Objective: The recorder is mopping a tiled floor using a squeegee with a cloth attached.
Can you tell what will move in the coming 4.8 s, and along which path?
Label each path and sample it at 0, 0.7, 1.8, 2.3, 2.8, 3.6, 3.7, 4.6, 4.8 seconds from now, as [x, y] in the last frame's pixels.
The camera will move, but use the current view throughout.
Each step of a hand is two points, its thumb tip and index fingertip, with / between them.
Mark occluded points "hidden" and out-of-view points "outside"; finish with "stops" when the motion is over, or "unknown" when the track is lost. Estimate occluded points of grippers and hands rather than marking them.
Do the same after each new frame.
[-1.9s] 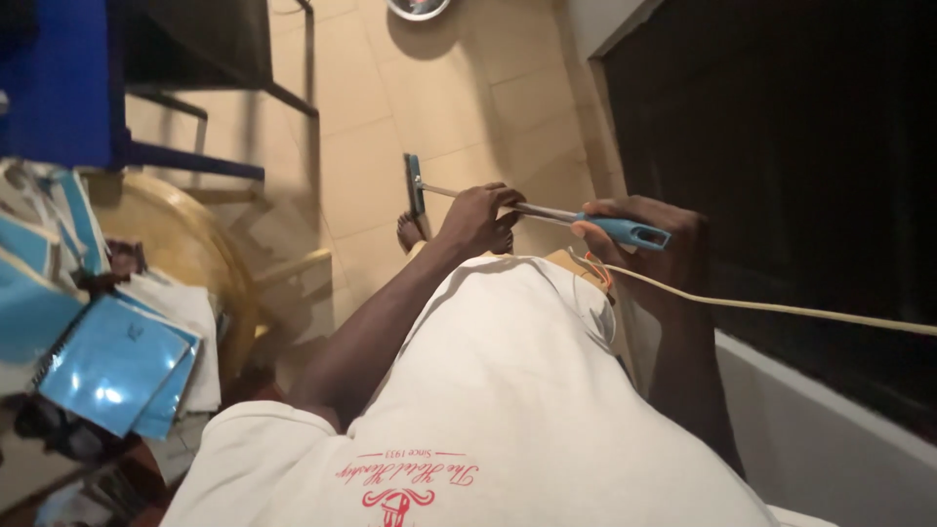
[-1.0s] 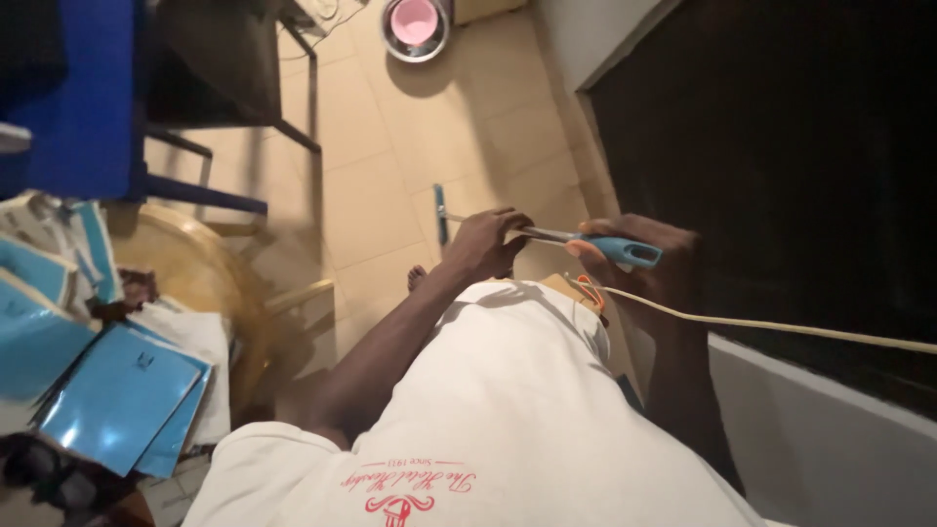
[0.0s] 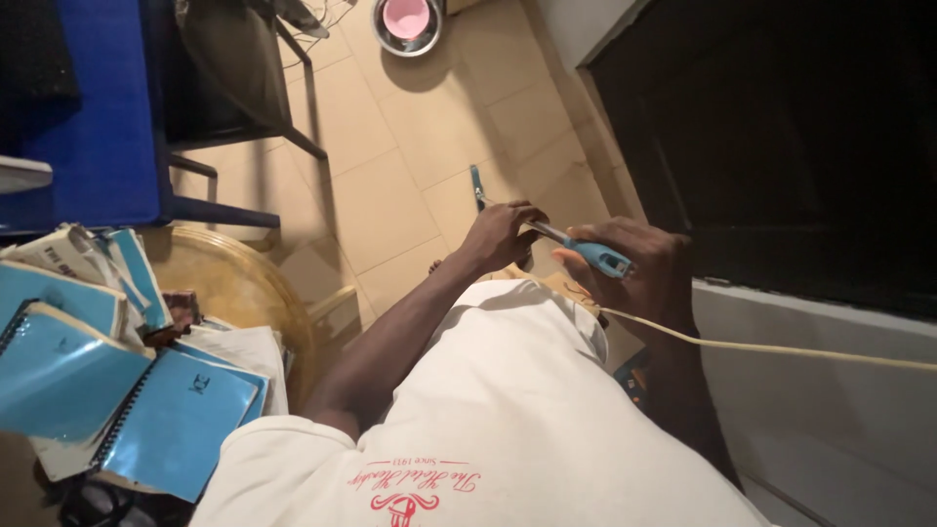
long-handled blue floor squeegee: [545, 228] [456, 243] [514, 245] [562, 239] [560, 258] [541, 266] [532, 270] [492, 286] [477, 297]
left hand: [538, 237]/[544, 220] [453, 251]/[456, 240] [506, 252]/[508, 240] [550, 239]/[558, 230] [540, 262]/[551, 250] [540, 269]/[545, 257] [532, 271]/[534, 260] [502, 283]/[504, 270] [485, 295]/[486, 282]
right hand: [555, 255]/[575, 233] [467, 257]/[486, 226] [533, 244]/[555, 232] [576, 265]/[598, 246] [564, 279]/[594, 266] [546, 299]/[566, 276] [537, 303]/[559, 275] [482, 330]/[505, 298] [474, 329]/[490, 304]

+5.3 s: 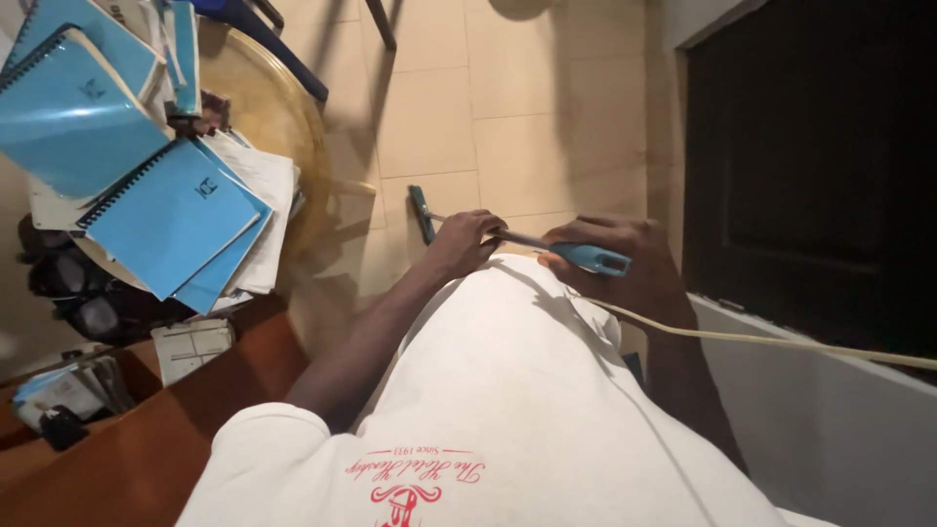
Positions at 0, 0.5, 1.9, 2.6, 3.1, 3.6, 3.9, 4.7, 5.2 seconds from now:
long-handled blue floor squeegee: [515, 237] [565, 227] [634, 232] [592, 237] [616, 237] [485, 239] [538, 251] [571, 255] [575, 264]
left hand: [502, 242]/[504, 231] [552, 230]/[563, 217] [606, 237]/[613, 225] [562, 240]/[571, 230] [593, 245]/[597, 235] [472, 247]/[476, 236] [524, 256]/[528, 246] [551, 260]/[555, 251] [558, 266]/[563, 251]
right hand: [541, 259]/[548, 242] [571, 261]/[599, 244] [670, 251]/[693, 246] [636, 267]/[653, 252] [660, 254]/[681, 246] [512, 258]/[520, 236] [570, 262]/[583, 240] [611, 278]/[622, 265] [601, 296]/[613, 281]

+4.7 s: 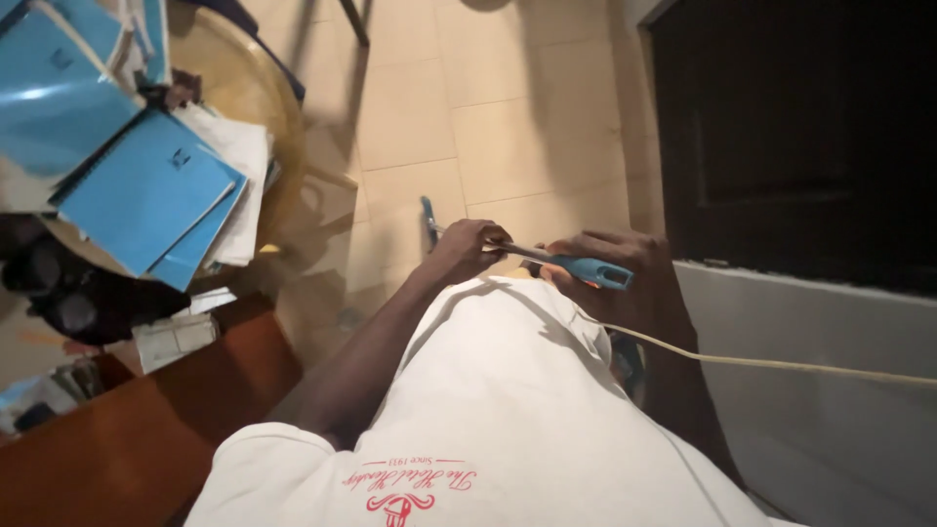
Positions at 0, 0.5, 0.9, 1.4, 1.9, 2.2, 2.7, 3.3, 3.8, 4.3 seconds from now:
long-handled blue floor squeegee: [515, 249] [523, 256] [557, 260] [552, 251] [583, 263] [570, 257] [559, 251] [555, 257] [556, 263] [493, 272]
left hand: [505, 255]/[508, 245] [515, 259]/[519, 244] [544, 264]/[549, 252] [541, 254]/[544, 241] [574, 268]/[578, 258] [555, 264]/[559, 251] [551, 255]/[557, 243] [543, 261]/[548, 252] [546, 267]/[550, 254] [486, 277]/[489, 264]
right hand: [540, 270]/[553, 256] [538, 288]/[550, 272] [584, 286]/[601, 275] [584, 281]/[598, 263] [591, 291]/[615, 280] [604, 279]/[620, 267] [572, 281]/[590, 261] [580, 275]/[598, 264] [569, 286]/[588, 272] [513, 289]/[529, 267]

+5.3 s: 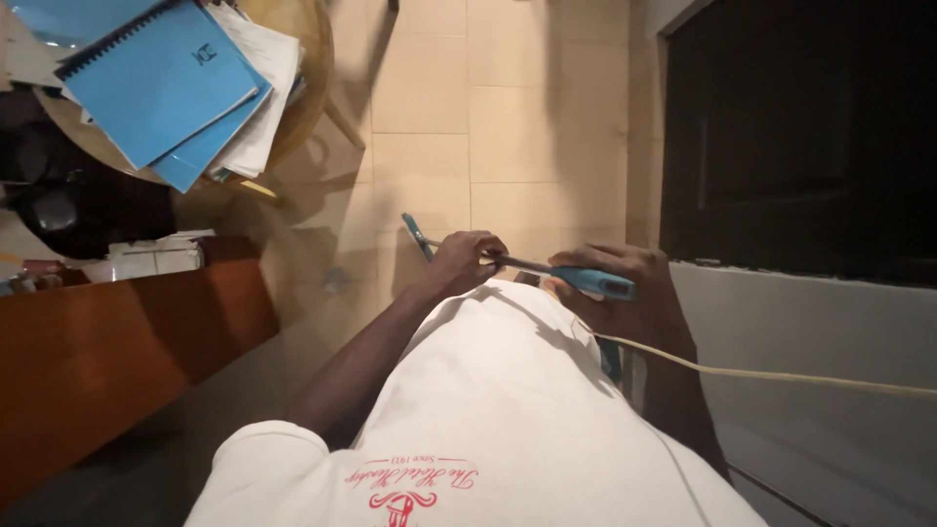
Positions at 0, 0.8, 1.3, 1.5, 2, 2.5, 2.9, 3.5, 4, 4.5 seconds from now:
long-handled blue floor squeegee: [514, 262] [538, 263] [576, 247] [589, 248] [575, 259] [566, 252] [526, 251] [532, 263] [508, 271] [540, 261]
left hand: [502, 265]/[505, 256] [523, 265]/[524, 255] [562, 250]/[565, 239] [575, 254]/[580, 241] [555, 267]/[559, 255] [551, 259]/[555, 250] [517, 261]/[520, 251] [526, 270]/[531, 257] [499, 277]/[502, 268] [531, 266]/[538, 257]
right hand: [549, 282]/[558, 264] [568, 282]/[580, 266] [601, 273]/[611, 259] [612, 271]/[631, 262] [608, 274]/[621, 261] [587, 271]/[602, 255] [552, 262]/[559, 245] [536, 288]/[549, 266] [522, 286]/[531, 272] [553, 287]/[568, 269]

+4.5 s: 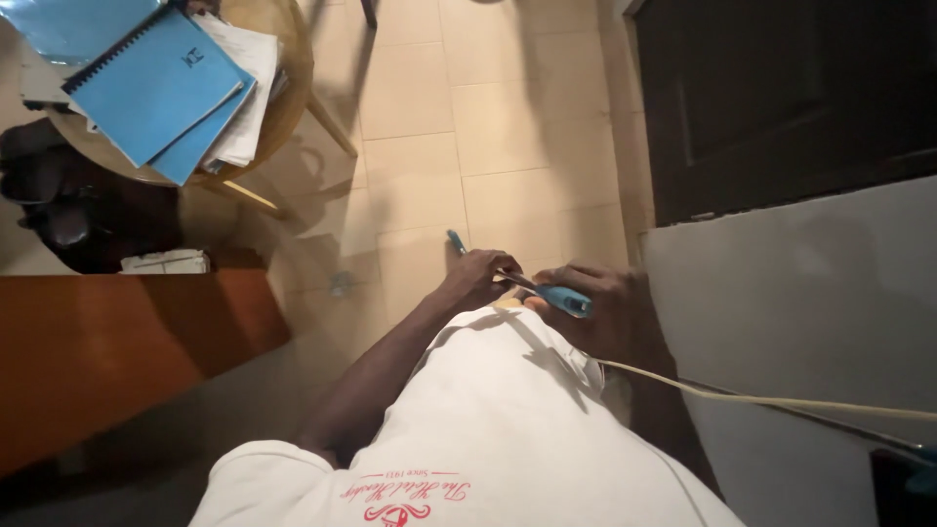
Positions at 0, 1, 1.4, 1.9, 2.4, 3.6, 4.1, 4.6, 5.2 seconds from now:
long-handled blue floor squeegee: [517, 280] [601, 294] [612, 283] [602, 268] [578, 278] [596, 254] [645, 265] [655, 273] [715, 254]
left hand: [512, 284]/[517, 273] [587, 296]/[591, 283] [589, 290]/[594, 281] [586, 272]/[594, 258] [565, 283]/[568, 267] [585, 266]/[587, 246] [629, 273]/[632, 253] [636, 284]/[644, 266] [688, 253]/[690, 249]
right hand: [527, 306]/[541, 287] [624, 326]/[642, 309] [653, 306]/[665, 296] [630, 298]/[655, 288] [599, 306]/[618, 293] [614, 283]/[638, 272] [684, 294]/[703, 295] [701, 285]/[718, 278] [779, 267]/[790, 257]

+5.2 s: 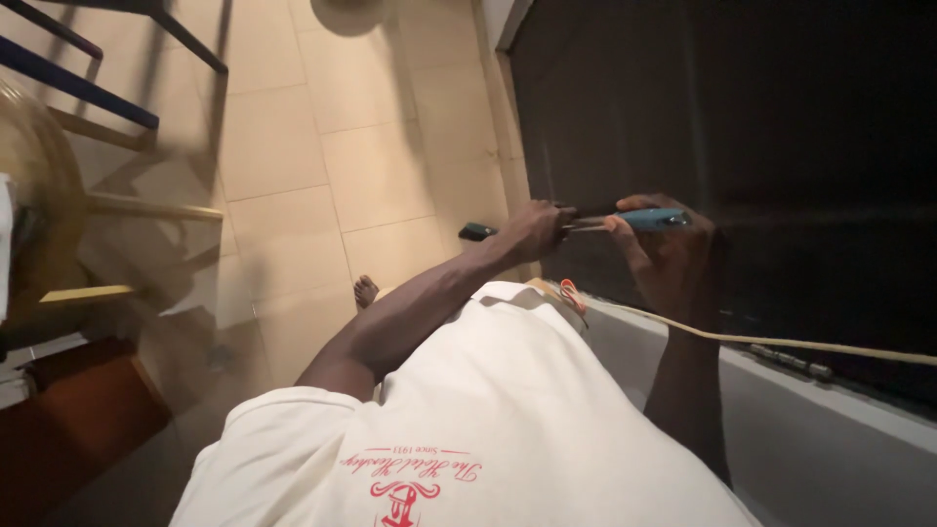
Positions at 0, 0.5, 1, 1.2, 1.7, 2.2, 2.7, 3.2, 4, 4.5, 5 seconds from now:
long-handled blue floor squeegee: [580, 224] [585, 207] [517, 234] [507, 237] [502, 240] [412, 242] [456, 242] [450, 232] [424, 246] [320, 282] [303, 291]
left hand: [570, 230]/[571, 226] [566, 210]/[574, 204] [502, 245]/[510, 233] [502, 245]/[505, 238] [499, 250]/[504, 242] [417, 250]/[417, 242] [464, 252]/[461, 240] [460, 243]/[455, 235] [442, 250]/[437, 239] [349, 278]/[338, 269] [345, 283]/[339, 271]
right hand: [610, 220]/[619, 210] [618, 229]/[634, 209] [540, 226]/[559, 215] [531, 229]/[545, 223] [505, 240]/[516, 235] [425, 236]/[434, 227] [466, 247]/[474, 236] [459, 229]/[470, 219] [414, 254]/[426, 237] [307, 305]/[314, 284] [267, 330]/[270, 300]

